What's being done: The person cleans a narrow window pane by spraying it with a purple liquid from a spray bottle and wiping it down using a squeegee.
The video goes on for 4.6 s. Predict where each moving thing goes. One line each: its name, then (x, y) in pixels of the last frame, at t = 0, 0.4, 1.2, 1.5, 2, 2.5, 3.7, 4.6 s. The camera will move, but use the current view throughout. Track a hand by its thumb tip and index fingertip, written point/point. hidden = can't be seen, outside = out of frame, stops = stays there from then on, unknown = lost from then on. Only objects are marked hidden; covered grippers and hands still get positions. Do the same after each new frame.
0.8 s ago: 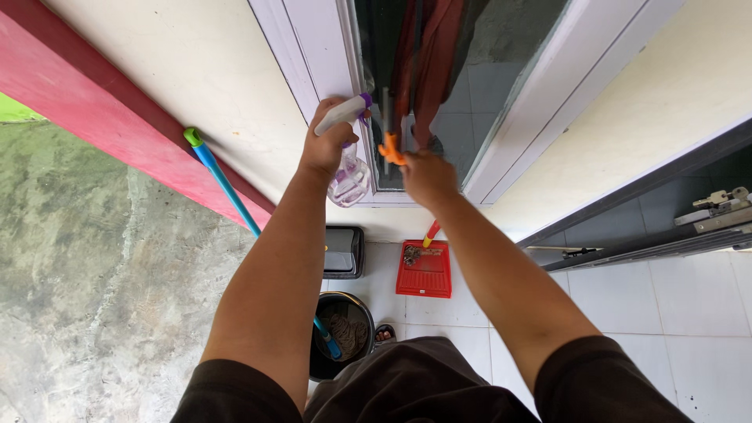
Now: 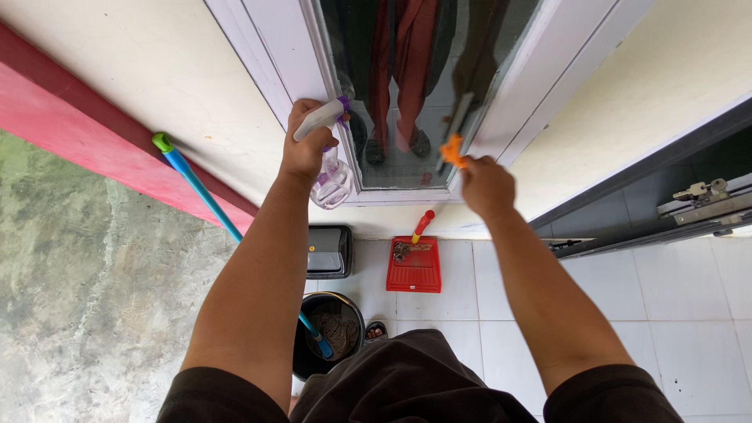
clear spray bottle with white and purple nozzle: (328, 162) (338, 164) (337, 167) (338, 171) (341, 172) (341, 177) (341, 178) (349, 191)
orange squeegee with black blade: (452, 149) (363, 159) (389, 167) (365, 170) (462, 173) (367, 175) (386, 176) (430, 193)
left hand: (324, 136)/(335, 114) (336, 138)/(346, 120) (336, 150)/(344, 130) (339, 152)/(349, 135) (340, 155)/(351, 136) (344, 161)/(353, 141) (344, 159)/(354, 145) (356, 173)/(349, 153)
right hand: (465, 170)/(465, 159) (372, 177)/(375, 170) (403, 183)/(402, 174) (375, 189)/(375, 178) (470, 192)/(471, 181) (379, 191)/(379, 180) (399, 192)/(397, 181) (435, 215)/(440, 204)

